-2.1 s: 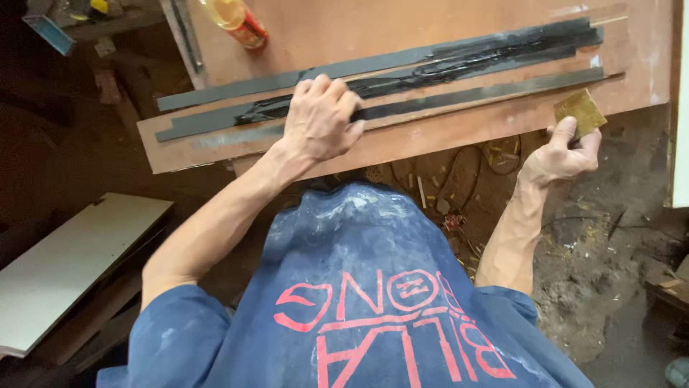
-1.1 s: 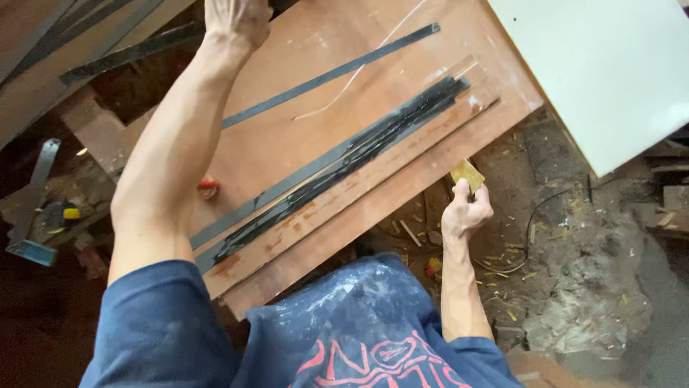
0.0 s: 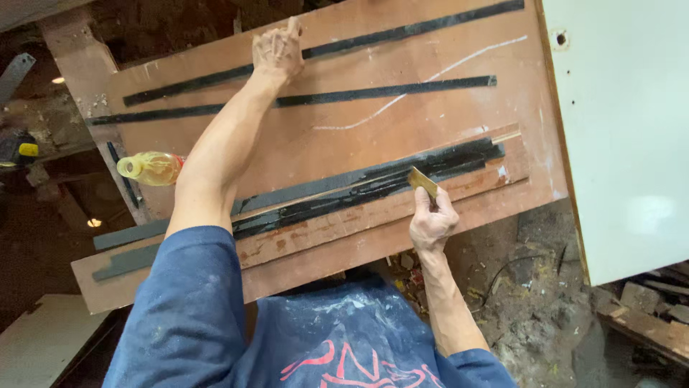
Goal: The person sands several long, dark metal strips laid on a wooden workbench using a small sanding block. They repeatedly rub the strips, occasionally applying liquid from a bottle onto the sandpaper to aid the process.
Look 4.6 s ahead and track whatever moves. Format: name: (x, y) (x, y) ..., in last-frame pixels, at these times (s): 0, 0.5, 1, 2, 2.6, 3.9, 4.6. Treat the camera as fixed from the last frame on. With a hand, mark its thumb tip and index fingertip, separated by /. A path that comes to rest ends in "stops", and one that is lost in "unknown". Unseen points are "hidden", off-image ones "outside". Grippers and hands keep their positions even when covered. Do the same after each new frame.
small red and yellow scraper card: (423, 182) (396, 185) (382, 179) (458, 195) (418, 212) (402, 219) (409, 226)
long dark strip: (312, 212) (312, 212) (312, 212) (312, 212) (312, 212) (363, 216) (368, 222)
long dark strip: (310, 204) (310, 204) (310, 204) (310, 204) (310, 204) (310, 204) (356, 204)
left hand: (290, 47)/(294, 27) (284, 42)/(282, 23) (281, 59)/(275, 34) (339, 196)/(335, 179) (345, 221)/(340, 216) (341, 232)/(331, 216) (351, 248)/(345, 224)
right hand: (421, 189)/(424, 183) (393, 190)/(396, 180) (380, 183)/(384, 173) (456, 200)/(459, 191) (422, 215)/(418, 208) (414, 220)/(400, 200) (413, 227)/(403, 206)

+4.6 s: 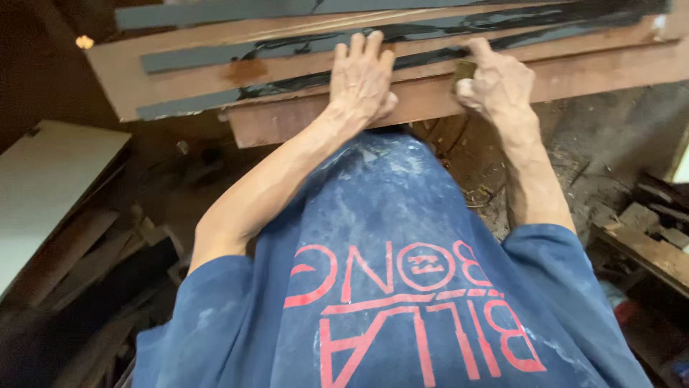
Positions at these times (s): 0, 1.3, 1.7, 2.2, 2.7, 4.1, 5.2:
small red and yellow scraper card: (464, 75) (451, 92) (449, 99) (449, 100) (453, 89) (596, 72) (443, 52)
long dark strip: (415, 59) (401, 76) (392, 82) (392, 80) (399, 69) (419, 80) (411, 65)
long dark strip: (404, 31) (389, 31) (384, 39) (390, 37) (398, 28) stops
left hand: (383, 96)/(381, 62) (370, 39)/(356, 22) (357, 51)/(349, 27) (358, 53)/(355, 26) (392, 86)/(385, 72) (392, 87)/(387, 77) (377, 73)/(377, 53)
right hand: (469, 77)/(464, 46) (460, 95)/(456, 63) (457, 103)/(455, 71) (458, 104)/(456, 71) (462, 87)/(462, 56) (609, 84)/(605, 68) (449, 71)/(442, 54)

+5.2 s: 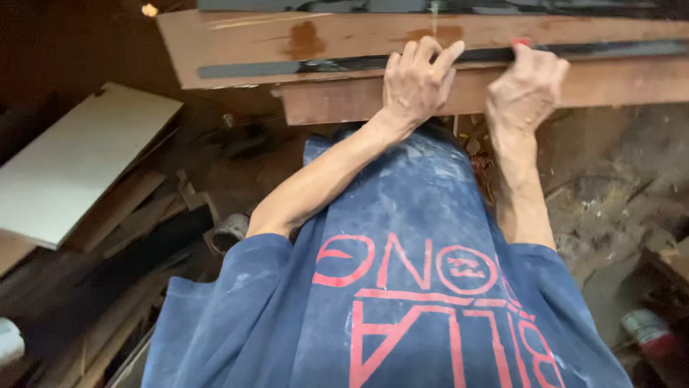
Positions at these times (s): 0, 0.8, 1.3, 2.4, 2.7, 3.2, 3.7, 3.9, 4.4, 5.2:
small red and yellow scraper card: (521, 45) (457, 44) (434, 45) (306, 93) (266, 101) (328, 67) (265, 104) (260, 99) (253, 115) (251, 101)
long dark strip: (479, 55) (488, 48) (487, 57) (414, 79) (410, 79) (393, 76) (428, 77) (423, 75) (444, 84) (444, 90)
left hand: (446, 63)/(450, 42) (232, 80)/(210, 64) (208, 75)/(197, 67) (239, 88)/(230, 77) (234, 87)/(227, 78) (231, 88)/(228, 82) (242, 88)/(210, 75) (244, 87)/(212, 75) (245, 96)/(224, 80) (235, 91)/(233, 83)
right hand: (525, 68)/(520, 47) (457, 58)/(461, 40) (438, 60)/(441, 47) (318, 102)/(312, 92) (285, 102)/(273, 91) (330, 83)/(331, 69) (279, 106)/(263, 88) (274, 114)/(259, 98) (274, 126)/(254, 112) (267, 111)/(252, 95)

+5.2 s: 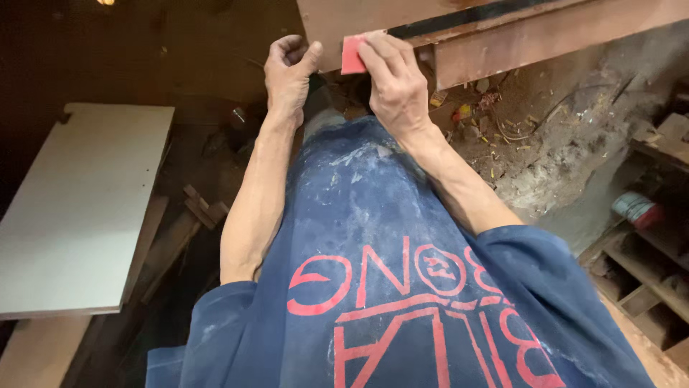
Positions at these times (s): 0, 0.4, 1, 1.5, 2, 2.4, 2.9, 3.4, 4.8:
small red and yellow scraper card: (358, 53) (347, 70) (386, 27) (544, 28) outside outside outside outside outside
long dark strip: (506, 8) (506, 8) (506, 8) (506, 8) outside outside outside outside outside
left hand: (319, 46)/(302, 39) (309, 44)/(301, 41) (305, 48)/(287, 43) (290, 42)/(273, 40) (609, 14)/outside outside outside outside outside
right hand: (375, 63)/(363, 45) (361, 79)/(345, 64) (401, 47)/(393, 23) (537, 44)/(549, 16) outside outside outside outside outside

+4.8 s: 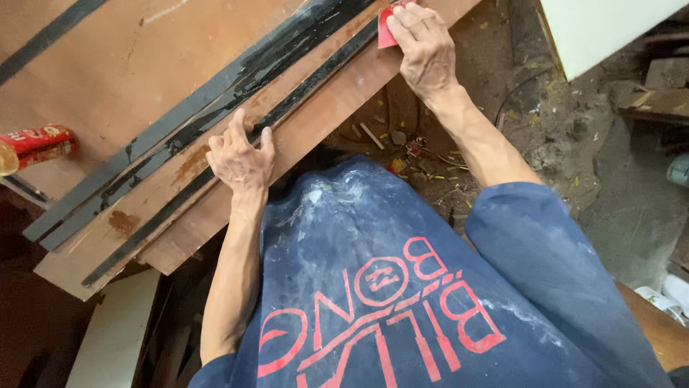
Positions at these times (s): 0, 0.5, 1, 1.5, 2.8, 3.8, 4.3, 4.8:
small red and yellow scraper card: (391, 26) (321, 89) (293, 107) (269, 123) (299, 122) (337, 86) (285, 118) (335, 86)
long dark strip: (282, 111) (277, 128) (290, 116) (281, 125) (289, 116) (293, 120) (286, 127) (298, 122)
left hand: (267, 137)/(243, 115) (271, 139)/(247, 119) (261, 140)/(232, 126) (202, 205)/(170, 201) (267, 139)/(255, 136) (266, 138)/(255, 137) (270, 141)/(262, 134) (272, 141)/(270, 142)
right hand: (401, 33)/(394, 26) (343, 89)/(338, 80) (393, 34)/(383, 22) (288, 126)/(282, 119) (321, 117)/(307, 111) (359, 81)/(345, 75) (310, 118)/(300, 108) (346, 103)/(332, 88)

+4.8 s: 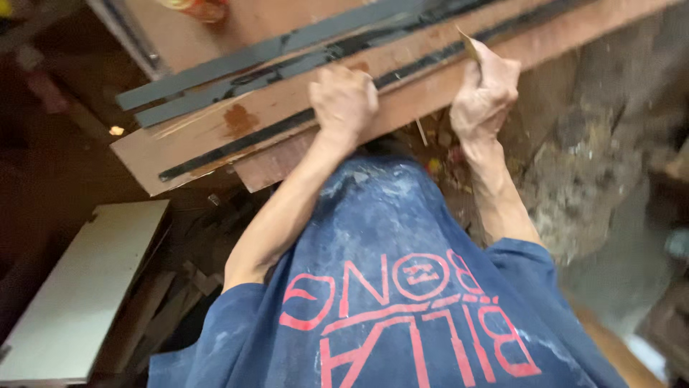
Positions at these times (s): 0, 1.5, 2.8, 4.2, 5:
small red and yellow scraper card: (469, 46) (274, 58) (398, 75) (225, 149) (157, 205)
long dark strip: (388, 79) (351, 87) (349, 82) (334, 107) (334, 107)
long dark strip: (334, 52) (320, 50) (278, 73) stops
left hand: (366, 86)/(362, 87) (146, 124)/(115, 107) (303, 110)/(298, 79) (163, 193)/(130, 185) (149, 207)/(123, 201)
right hand: (472, 68)/(465, 47) (288, 68)/(287, 62) (409, 85)/(401, 69) (243, 163)/(233, 148) (176, 212)/(151, 204)

